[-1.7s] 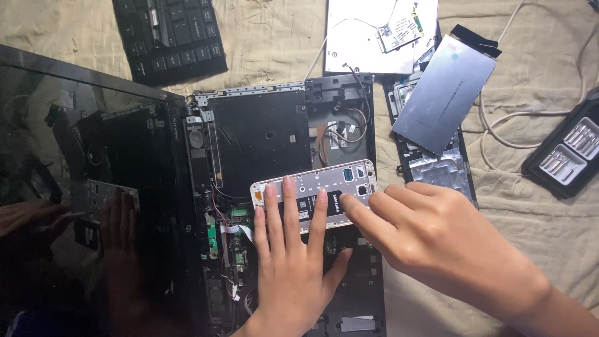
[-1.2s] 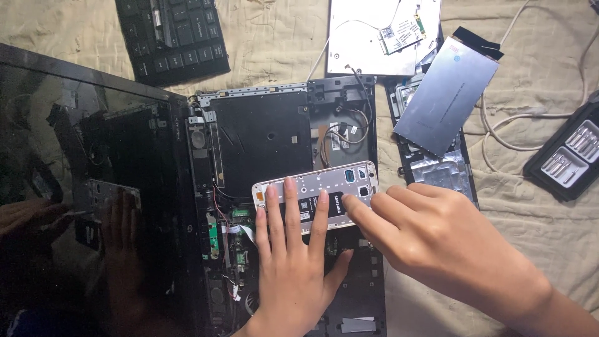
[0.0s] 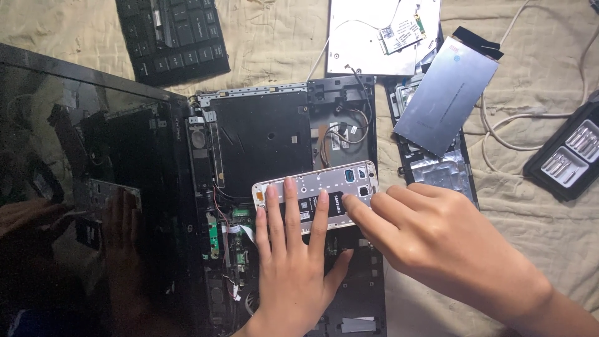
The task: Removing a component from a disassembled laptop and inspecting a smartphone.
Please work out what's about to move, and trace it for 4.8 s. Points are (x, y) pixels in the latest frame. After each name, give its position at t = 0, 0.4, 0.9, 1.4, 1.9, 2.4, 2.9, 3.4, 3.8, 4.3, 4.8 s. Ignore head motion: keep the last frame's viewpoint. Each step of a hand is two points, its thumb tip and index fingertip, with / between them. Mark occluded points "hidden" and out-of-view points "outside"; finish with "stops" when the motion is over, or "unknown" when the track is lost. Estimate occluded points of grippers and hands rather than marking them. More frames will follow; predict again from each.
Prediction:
left hand: (351, 252)/(324, 194) (351, 251)/(324, 193) (351, 251)/(324, 193) (351, 251)/(352, 207) (341, 247)/(346, 209) stops
right hand: (379, 227)/(353, 195) (382, 226)/(354, 194) (380, 228)/(354, 196) (373, 235)/(341, 197) (380, 231)/(343, 194) (370, 230)/(344, 194) (367, 230)/(344, 196) (367, 229)/(344, 195) (367, 233)/(344, 199) (372, 235)/(343, 196) (374, 235)/(344, 196)

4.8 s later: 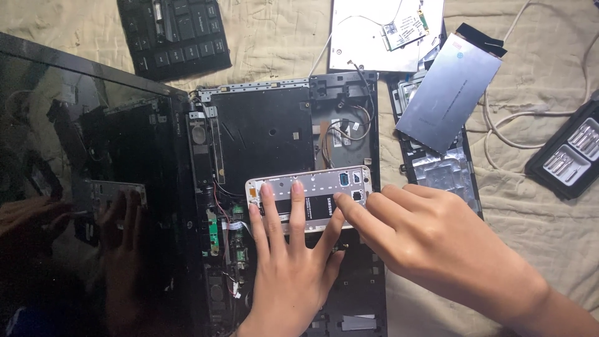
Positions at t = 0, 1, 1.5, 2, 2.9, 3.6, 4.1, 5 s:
left hand: (341, 250)/(343, 203) (342, 249)/(342, 202) (342, 250)/(344, 202) (342, 251)/(344, 203) (343, 251)/(344, 202) (341, 251)/(343, 202) (343, 252)/(343, 201) (335, 248)/(330, 198)
right hand: (374, 232)/(345, 192) (370, 232)/(345, 194) (372, 233)/(343, 192) (369, 233)/(341, 189) (369, 231)/(342, 188) (366, 229)/(339, 190) (353, 210)/(347, 183) (336, 167)/(324, 142)

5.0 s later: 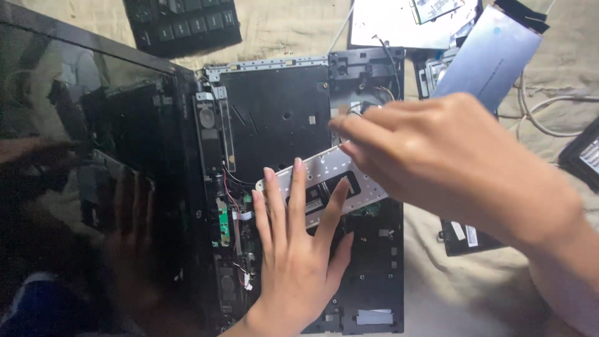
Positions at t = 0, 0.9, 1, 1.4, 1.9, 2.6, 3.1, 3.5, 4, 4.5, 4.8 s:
right hand: (356, 148)/(345, 119) (366, 162)/(352, 133) (366, 162)/(352, 133) (368, 160)/(352, 133) (369, 164)/(349, 130) (368, 168)/(344, 130) stops

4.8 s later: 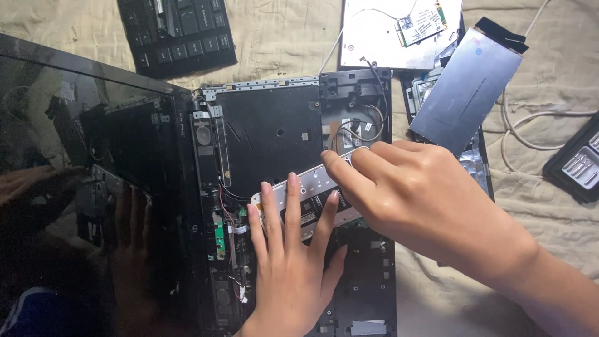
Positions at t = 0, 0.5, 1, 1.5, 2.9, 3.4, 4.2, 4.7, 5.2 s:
right hand: (359, 186)/(333, 152) (355, 187)/(332, 150) (357, 187)/(333, 152) (355, 158)/(342, 146) (358, 164)/(336, 135) stops

